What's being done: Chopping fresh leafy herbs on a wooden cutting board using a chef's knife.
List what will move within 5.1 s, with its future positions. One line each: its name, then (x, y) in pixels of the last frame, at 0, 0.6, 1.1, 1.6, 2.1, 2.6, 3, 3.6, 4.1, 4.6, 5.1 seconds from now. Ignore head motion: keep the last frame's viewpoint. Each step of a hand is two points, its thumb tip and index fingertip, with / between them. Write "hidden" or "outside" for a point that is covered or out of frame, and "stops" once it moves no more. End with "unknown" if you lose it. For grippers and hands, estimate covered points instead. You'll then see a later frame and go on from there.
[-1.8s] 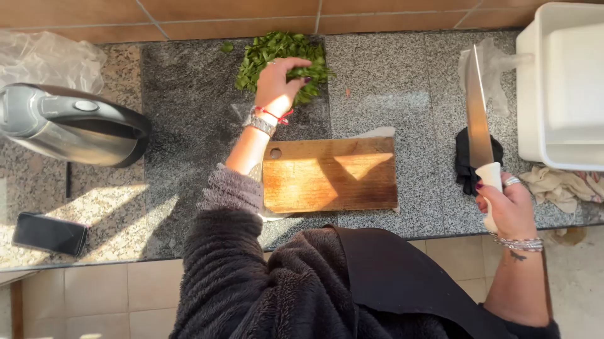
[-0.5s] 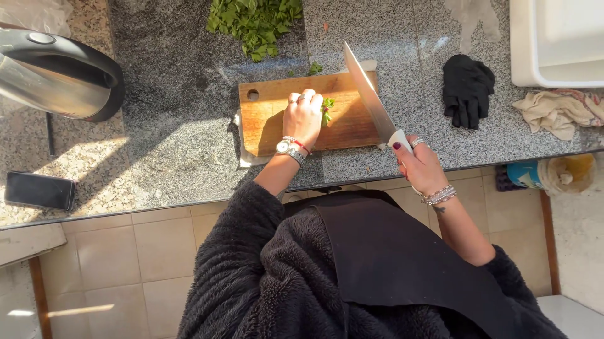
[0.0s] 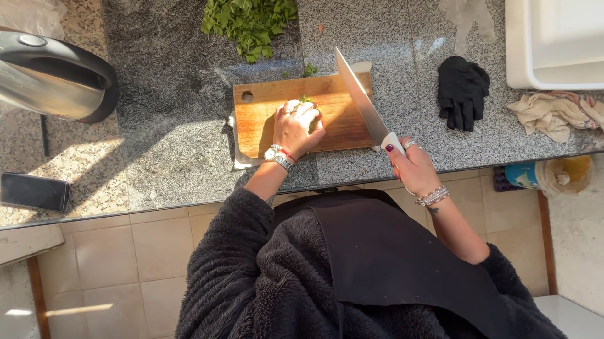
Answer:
chef's knife with white handle: (376, 122) (364, 128) (356, 128) (348, 131) (350, 137) (344, 134) (346, 135) (348, 137) (342, 133) (341, 133) (350, 136)
left hand: (318, 120)/(320, 119) (309, 114)/(310, 107) (306, 112)/(299, 90) (304, 103)/(303, 105) (304, 107)/(300, 108) (299, 102)/(298, 105) (296, 102)/(295, 104) (297, 107)/(295, 109) (293, 99)/(290, 99) (298, 104)/(292, 102) (308, 119)/(296, 106)
right hand: (389, 146)/(391, 153) (378, 147)/(379, 153) (371, 149)/(374, 153) (365, 155)/(377, 147) (369, 164)/(383, 157) (359, 157)/(371, 149) (364, 161)/(379, 155) (366, 166)/(380, 156) (358, 159)/(371, 153) (359, 157)/(373, 150) (370, 163)/(382, 156)

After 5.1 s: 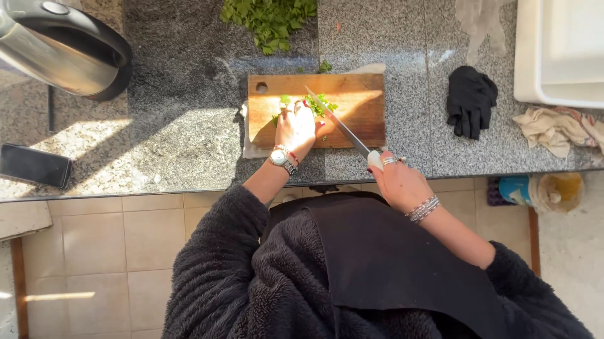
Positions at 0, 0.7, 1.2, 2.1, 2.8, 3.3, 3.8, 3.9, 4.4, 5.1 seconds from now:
chef's knife with white handle: (355, 140) (345, 140) (345, 139) (343, 137) (345, 141) (347, 143) (338, 137) (337, 136) (346, 137) (344, 139)
left hand: (313, 119)/(302, 106) (300, 105)/(295, 105) (297, 102)/(296, 104) (299, 100)/(295, 103) (300, 107)/(294, 106) (297, 112)/(293, 107) (291, 104)/(290, 107) (293, 105)/(292, 109) (294, 103)/(292, 101) (293, 110)/(289, 109)
right hand: (372, 169)/(385, 162) (363, 166)/(375, 159) (359, 162)/(374, 157) (353, 158)/(367, 155) (360, 161)/(374, 159) (367, 166)/(376, 158) (354, 166)/(348, 141) (354, 164)/(347, 139) (366, 169)/(361, 144) (366, 170)/(360, 144)

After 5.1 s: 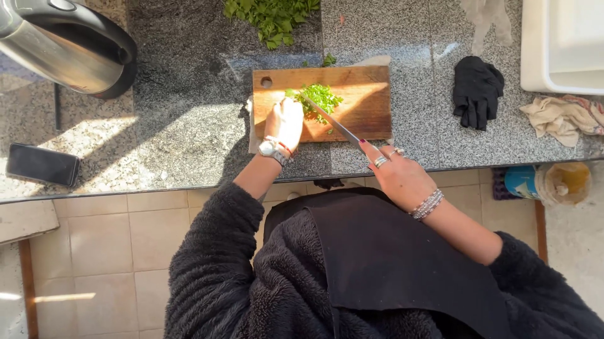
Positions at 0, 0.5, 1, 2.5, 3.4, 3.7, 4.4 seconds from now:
chef's knife with white handle: (349, 136) (338, 133) (344, 143) (339, 139) (343, 143) (336, 138) (335, 144)
right hand: (372, 166)/(365, 141) (357, 162)/(350, 136) (363, 172)/(357, 146) (359, 168)/(351, 143) (365, 173)/(358, 148) (353, 164)/(346, 139) (354, 168)/(346, 142)

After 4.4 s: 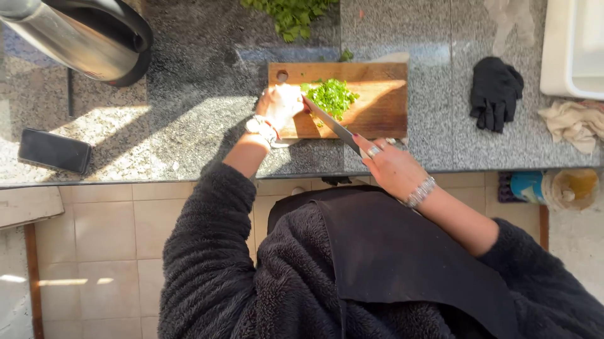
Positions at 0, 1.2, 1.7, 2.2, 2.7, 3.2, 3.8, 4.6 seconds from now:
chef's knife with white handle: (345, 136) (395, 136) (430, 123) (415, 102) (406, 93) (402, 89) (414, 96) (402, 116)
small bunch of green herbs: (329, 98) (333, 102) (371, 98) (356, 83) stops
bunch of leafy green herb sprigs: hidden hidden hidden outside outside outside (298, 29) (305, 88)
left hand: (309, 108)/(300, 105) (329, 119)/(303, 75) (384, 111)/(376, 74) (339, 40)/(347, 38) outside outside (282, 27)/(289, 9) (306, 105)/(312, 83)
right hand: (364, 161)/(357, 134) (414, 167)/(410, 139) (444, 155)/(445, 127) (440, 135)/(437, 109) (431, 122)/(428, 99) (429, 119)/(424, 97) (436, 124)/(433, 101) (426, 141)/(419, 120)

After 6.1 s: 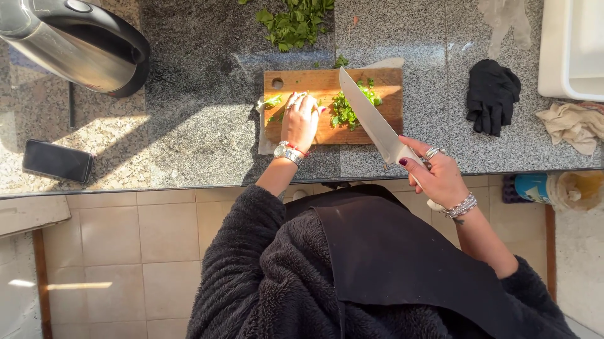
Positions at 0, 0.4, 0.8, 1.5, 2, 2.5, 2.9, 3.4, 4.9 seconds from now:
chef's knife with white handle: (384, 137) (384, 139) (377, 140) (365, 132) (357, 131) (357, 135) (352, 129) (347, 130) (347, 129)
bunch of leafy green herb sprigs: (295, 107) (300, 107) (297, 105) (296, 104) (299, 100) (303, 101) stops
left hand: (321, 109)/(315, 104) (323, 111)/(318, 90) (311, 112)/(315, 100) (311, 109)/(305, 88) (313, 96)/(310, 97) (314, 109)/(314, 100) (300, 95)/(297, 87) (306, 96)/(304, 99) (304, 99)/(301, 101)
right hand: (403, 162)/(401, 140) (401, 163)/(399, 141) (392, 167)/(391, 142) (381, 159)/(378, 134) (372, 157)/(368, 133) (373, 165)/(370, 140) (369, 161)/(365, 136) (359, 157)/(355, 132) (366, 159)/(359, 135)

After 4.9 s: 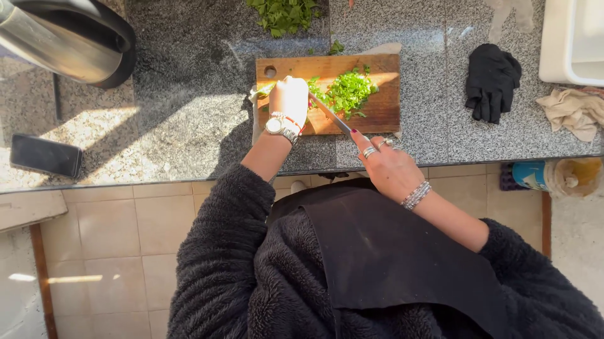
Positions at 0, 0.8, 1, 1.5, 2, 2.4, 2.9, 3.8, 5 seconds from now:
chef's knife with white handle: (343, 125) (342, 132) (339, 127) (353, 135) (340, 130) (350, 139) (362, 137) (358, 142) (345, 130)
left hand: (298, 91)/(296, 94) (297, 91)/(296, 94) (297, 90)/(295, 96) (297, 99)/(290, 97) (298, 97)/(291, 97) (294, 104)/(292, 101) (307, 101)/(306, 98) (308, 111)/(305, 107) (300, 104)/(295, 105)
right hand: (362, 156)/(356, 131) (361, 162)/(355, 136) (357, 158)/(351, 132) (373, 167)/(369, 139) (359, 159)/(352, 132) (372, 169)/(366, 143) (379, 168)/(375, 139) (379, 169)/(373, 142) (363, 159)/(356, 135)

